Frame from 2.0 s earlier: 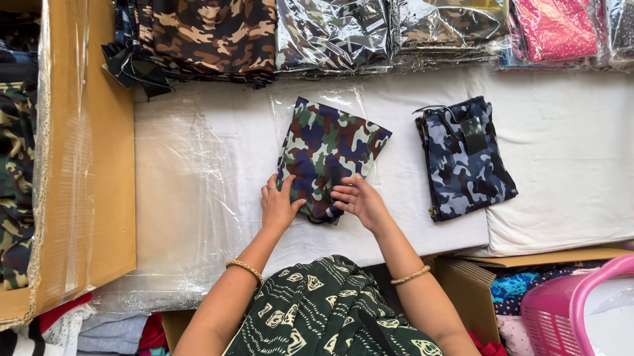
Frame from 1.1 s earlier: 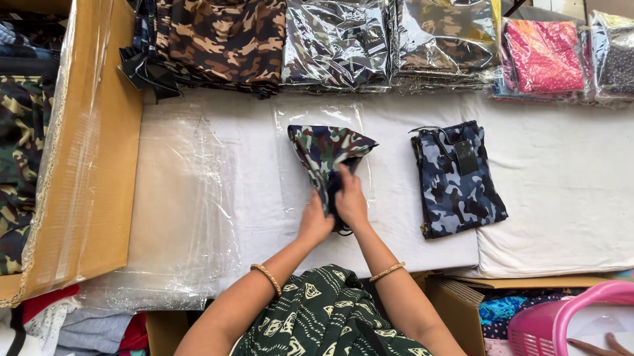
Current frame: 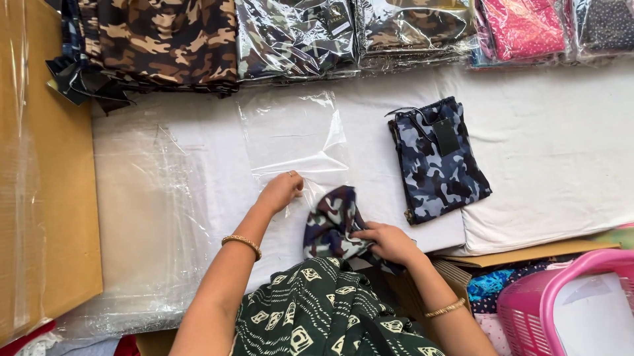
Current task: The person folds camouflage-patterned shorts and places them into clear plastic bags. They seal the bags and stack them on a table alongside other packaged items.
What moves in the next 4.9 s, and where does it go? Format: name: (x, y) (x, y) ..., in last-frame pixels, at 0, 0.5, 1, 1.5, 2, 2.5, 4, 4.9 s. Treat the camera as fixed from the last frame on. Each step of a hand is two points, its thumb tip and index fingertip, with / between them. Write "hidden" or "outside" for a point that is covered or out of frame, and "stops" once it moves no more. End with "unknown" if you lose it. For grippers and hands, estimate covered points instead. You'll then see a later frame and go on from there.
green camouflage shorts: (339, 229) (372, 191) (431, 156) (429, 157) (401, 169) (398, 180) (336, 230) (323, 178)
clear plastic bag: (295, 148) (298, 145) (315, 129) (303, 127) (312, 179) (311, 155) (276, 165) (307, 153)
left hand: (299, 192)/(298, 187) (306, 214)/(312, 186) (316, 168)/(344, 152) (293, 185)/(262, 160) (285, 221)/(312, 199) (306, 205)/(313, 194) (310, 198)/(315, 195) (351, 226)/(374, 206)
right hand: (374, 246)/(352, 232) (406, 221)/(386, 197) (431, 186)/(441, 167) (429, 186)/(439, 169) (409, 198)/(415, 175) (408, 211)/(411, 186) (373, 243)/(349, 232) (338, 212)/(341, 199)

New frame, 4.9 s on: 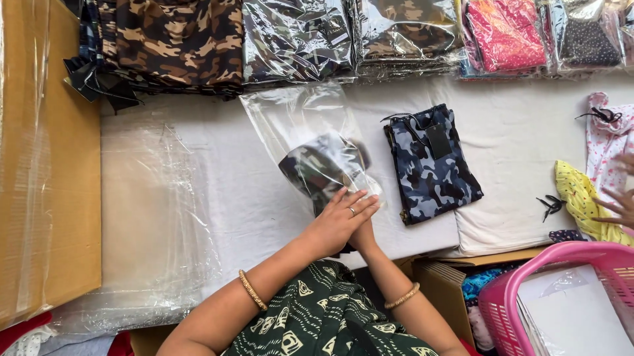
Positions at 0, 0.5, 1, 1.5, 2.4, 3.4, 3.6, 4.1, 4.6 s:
green camouflage shorts: (325, 178) (318, 172) (313, 163) (314, 165) (309, 163) (307, 160) stops
clear plastic bag: (310, 150) (317, 170) (315, 165) (315, 164) (311, 165) stops
left hand: (352, 223)/(374, 203) (354, 232)/(375, 219) (351, 232)/(374, 218) (350, 234)/(371, 215) (337, 238)/(341, 218) (340, 256)/(336, 219) stops
right hand: (339, 212)/(342, 199) (323, 203)/(322, 181) (322, 181)/(328, 162) (325, 183)/(327, 167) (314, 149)/(330, 132) (309, 123)/(328, 103) (310, 126)/(325, 103) (313, 129)/(316, 110) (309, 124)/(325, 102)

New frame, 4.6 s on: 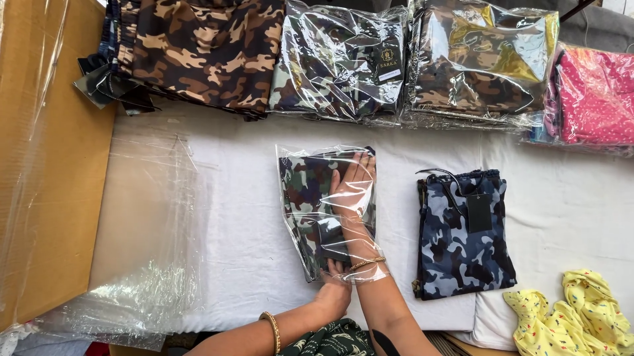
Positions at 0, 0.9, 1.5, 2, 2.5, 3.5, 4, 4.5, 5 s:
green camouflage shorts: (326, 208) (329, 205) (332, 203) (332, 209) (336, 213) (335, 216) (332, 208) (339, 214) (333, 230)
clear plastic bag: (329, 210) (332, 207) (331, 208) (332, 215) (334, 216) (335, 224) (332, 217) (338, 222) (334, 236)
left hand: (343, 311)/(346, 270) (345, 301)/(346, 266) (326, 301)/(336, 276) (325, 295)/(329, 264) (327, 326)/(332, 289) (324, 327)/(334, 293) (318, 326)/(330, 290) (292, 251)/(288, 252) (324, 288)/(322, 284)
right hand: (337, 170)/(359, 152) (340, 165)/(366, 150) (332, 270)/(335, 243) (343, 250)/(366, 231) (348, 290)/(358, 267) (350, 264)/(361, 235) (324, 266)/(319, 235) (332, 249)/(347, 227) (340, 233)/(351, 212)

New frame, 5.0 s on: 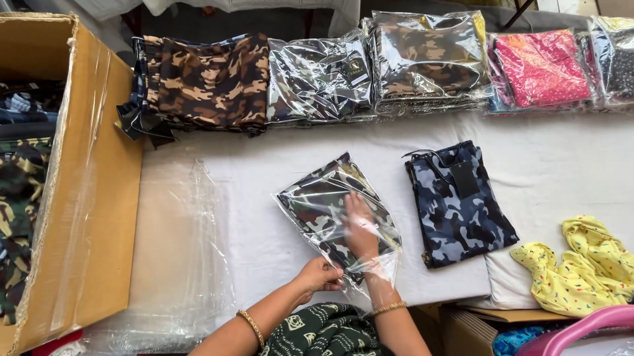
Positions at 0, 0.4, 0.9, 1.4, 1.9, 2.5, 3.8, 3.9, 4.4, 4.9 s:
green camouflage shorts: (337, 216) (339, 212) (336, 210) (337, 202) (337, 204) (336, 202) (337, 204) (337, 204) (341, 207) (329, 209)
clear plastic bag: (339, 222) (339, 215) (336, 212) (337, 205) (337, 206) (339, 206) (338, 208) (338, 208) (342, 211) (330, 212)
left hand: (340, 271)/(338, 269) (298, 248)/(299, 249) (294, 216)/(294, 197) (298, 216)/(294, 200) (297, 218)/(294, 202) (307, 216)/(286, 198) (329, 249)/(319, 242) (330, 248)/(321, 244) (321, 242)/(307, 226) (409, 278)/(399, 243)
right hand: (344, 218)/(348, 195) (330, 197)/(341, 180) (324, 186)/(333, 162) (320, 170)/(334, 150) (319, 172)/(331, 151) (338, 236)/(341, 211) (348, 209)/(367, 190) (345, 215)/(363, 193) (375, 312)/(366, 299) (360, 287)/(355, 269)

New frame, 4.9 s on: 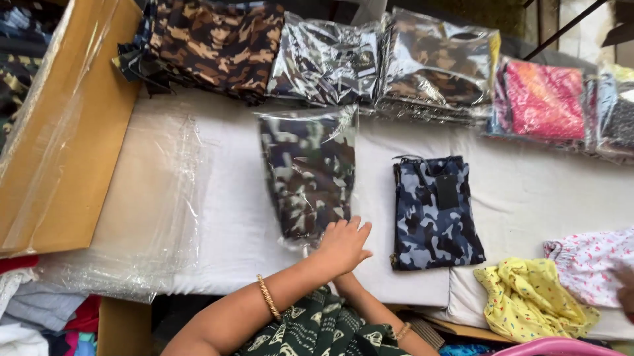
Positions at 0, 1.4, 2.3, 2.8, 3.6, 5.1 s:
green camouflage shorts: (308, 175) (326, 162) (320, 164) (324, 166) (321, 168) (305, 159)
clear plastic bag: (308, 178) (326, 164) (320, 165) (324, 166) (321, 168) (305, 159)
left hand: (366, 252)/(365, 219) (259, 225)/(287, 220) (276, 195)/(273, 202) (308, 221)/(319, 210) (314, 215)/(328, 203) (338, 166)/(343, 143)
right hand: (321, 255)/(321, 238) (362, 234)/(347, 222) (349, 204)/(353, 209) (352, 202)/(355, 208) (340, 208)/(336, 198) (344, 167)/(349, 169)

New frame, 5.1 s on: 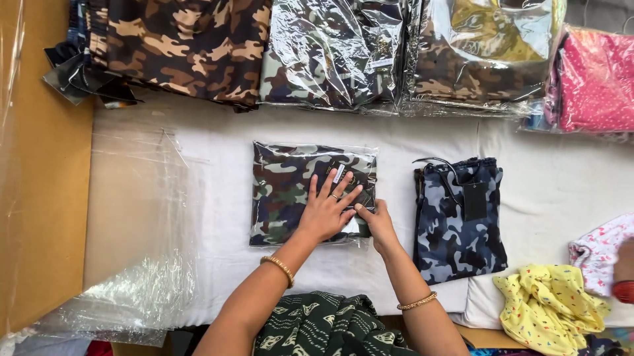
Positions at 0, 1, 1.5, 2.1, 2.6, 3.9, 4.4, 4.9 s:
green camouflage shorts: (313, 195) (316, 199) (316, 199) (316, 199) (316, 199) (332, 194) (376, 29) (357, 65)
clear plastic bag: (313, 195) (316, 199) (316, 199) (316, 199) (316, 199) (332, 194) (379, 29) (357, 65)
left hand: (354, 212)/(360, 186) (304, 198)/(294, 167) (337, 200)/(332, 171) (309, 187)/(302, 159) (309, 183)/(303, 155) (293, 223)/(284, 198) (290, 224)/(277, 202) (291, 227)/(279, 203)
right hand: (358, 204)/(361, 202) (343, 196)/(356, 171) (344, 198)/(357, 174) (331, 186)/(343, 162) (344, 182)/(357, 159) (365, 221)/(369, 208) (430, 79)/(438, 54) (401, 88)/(406, 79)

